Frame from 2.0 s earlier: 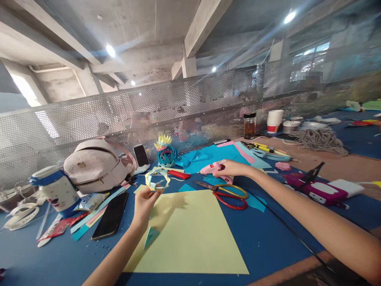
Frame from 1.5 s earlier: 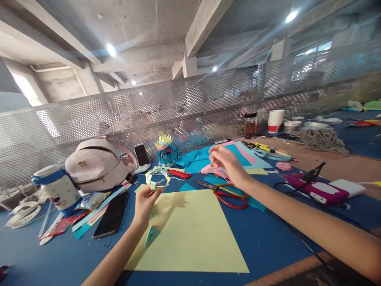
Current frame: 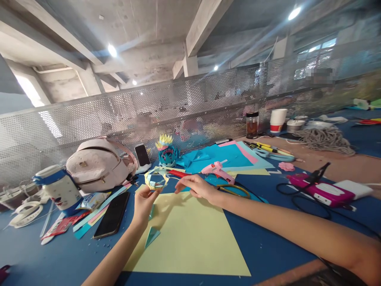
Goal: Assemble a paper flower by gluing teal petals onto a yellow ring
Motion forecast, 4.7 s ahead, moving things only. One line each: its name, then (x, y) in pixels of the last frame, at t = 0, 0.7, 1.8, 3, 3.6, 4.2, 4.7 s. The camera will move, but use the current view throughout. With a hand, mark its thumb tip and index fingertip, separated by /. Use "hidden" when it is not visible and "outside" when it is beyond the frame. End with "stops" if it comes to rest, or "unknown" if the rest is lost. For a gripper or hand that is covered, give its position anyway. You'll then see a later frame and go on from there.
right hand: (179, 179)/(177, 188) (189, 166)/(189, 176) (184, 173)/(189, 184) (185, 170)/(187, 178) (177, 197)/(181, 208) (186, 169)/(182, 174) (178, 188)/(182, 198)

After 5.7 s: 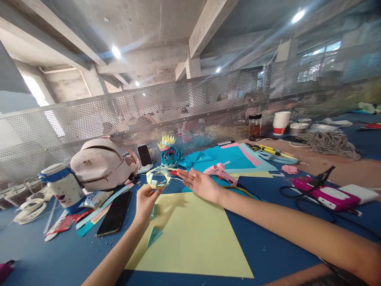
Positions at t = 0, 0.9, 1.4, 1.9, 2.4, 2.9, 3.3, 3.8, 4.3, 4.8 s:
yellow paper ring with teal petals: (158, 178) (143, 170) (144, 172) (146, 173) (156, 175) (159, 175) (163, 179) (164, 181) stops
folded teal paper petal: (155, 235) (155, 235) (153, 239) (155, 232) (175, 181) (177, 178) (174, 184) (174, 185) (173, 186) (170, 185)
left hand: (164, 188)/(163, 183) (152, 179)/(149, 175) (152, 179)/(150, 175) (154, 180)/(152, 177) (160, 184)/(150, 178) (162, 185)/(149, 179) (170, 189)/(165, 185) (172, 191)/(171, 189) (179, 196)/(176, 191) (174, 192)/(171, 195)
right hand: (189, 168)/(192, 177) (159, 216)/(154, 224) (151, 241)/(145, 232) (164, 230)/(164, 228) (178, 185)/(182, 186) (180, 181)/(184, 182) (180, 188)/(183, 188) (183, 189)/(183, 189) (181, 191)/(181, 191) (177, 187)/(176, 186)

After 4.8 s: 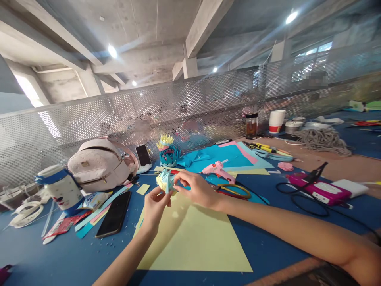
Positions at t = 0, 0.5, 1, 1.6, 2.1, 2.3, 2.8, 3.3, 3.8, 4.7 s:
yellow paper ring with teal petals: (165, 181) (166, 180) (165, 179) (164, 179) (162, 178) (164, 179) (171, 183) stops
left hand: (174, 191)/(171, 194) (175, 189)/(172, 194) (171, 188)/(169, 187) (173, 191)/(170, 187) (163, 188)/(163, 190) (164, 189)/(165, 189) (173, 196)/(170, 192) (169, 190)/(169, 190) (169, 188)/(168, 189) (170, 187)/(167, 192)
right hand: (176, 186)/(176, 184) (174, 185)/(178, 185) (176, 186)/(181, 186) (173, 186)/(178, 185) (182, 171)/(185, 172) (182, 180)/(183, 180) (178, 188)/(177, 187) (178, 189)/(179, 189) (178, 188)/(176, 189) (177, 187)/(176, 190)

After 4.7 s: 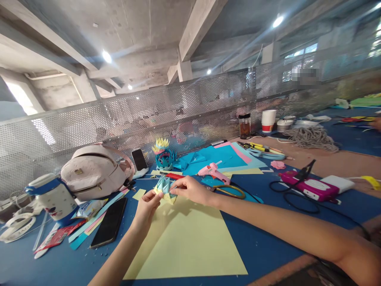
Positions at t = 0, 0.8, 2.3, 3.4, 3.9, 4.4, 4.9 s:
yellow paper ring with teal petals: (165, 189) (166, 188) (174, 198) (179, 203) stops
left hand: (163, 192)/(160, 197) (164, 191)/(162, 195) (162, 209)/(168, 205) (167, 213)/(171, 211) (168, 212)/(171, 210) (169, 213)/(175, 208) (170, 211)/(174, 208)
right hand: (169, 191)/(169, 194) (172, 200)/(171, 195) (172, 197)/(173, 195) (173, 197)/(179, 195) (173, 191)/(176, 191) (174, 195)/(179, 194) (173, 197)/(178, 196)

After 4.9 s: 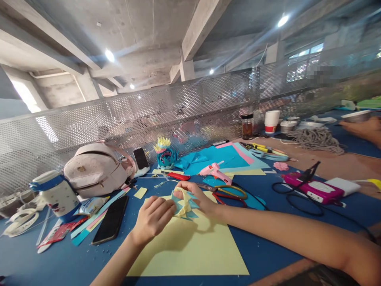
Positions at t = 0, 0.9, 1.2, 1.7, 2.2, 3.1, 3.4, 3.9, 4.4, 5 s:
yellow paper ring with teal petals: (183, 203) (184, 201) (184, 202) (184, 202) (185, 203) (185, 202) (184, 203) (163, 182) (171, 191) (174, 190)
left hand: (172, 210)/(176, 207) (170, 210)/(176, 206) (172, 208)/(176, 206) (172, 209)/(176, 206) (172, 210)/(177, 207) (172, 212)/(178, 209) (171, 211)/(177, 208) (163, 193)/(158, 200) (166, 193)/(162, 189) (172, 199)/(173, 191)

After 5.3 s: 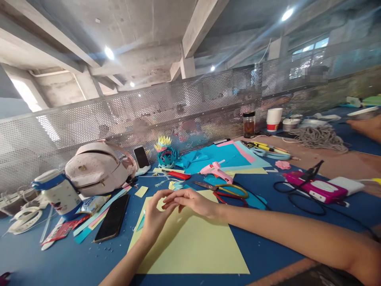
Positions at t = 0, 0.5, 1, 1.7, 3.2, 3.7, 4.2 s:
left hand: (176, 201)/(174, 195) (174, 199)/(174, 204) (170, 197)/(170, 200) (173, 200)/(175, 203) (176, 203)/(178, 205) (177, 201)/(177, 202) (178, 199)/(180, 205)
right hand: (173, 198)/(163, 201) (174, 202)/(163, 208) (175, 199)/(172, 200) (174, 196)/(176, 196) (175, 195)/(178, 198) (175, 202)/(176, 203) (176, 202)/(177, 203)

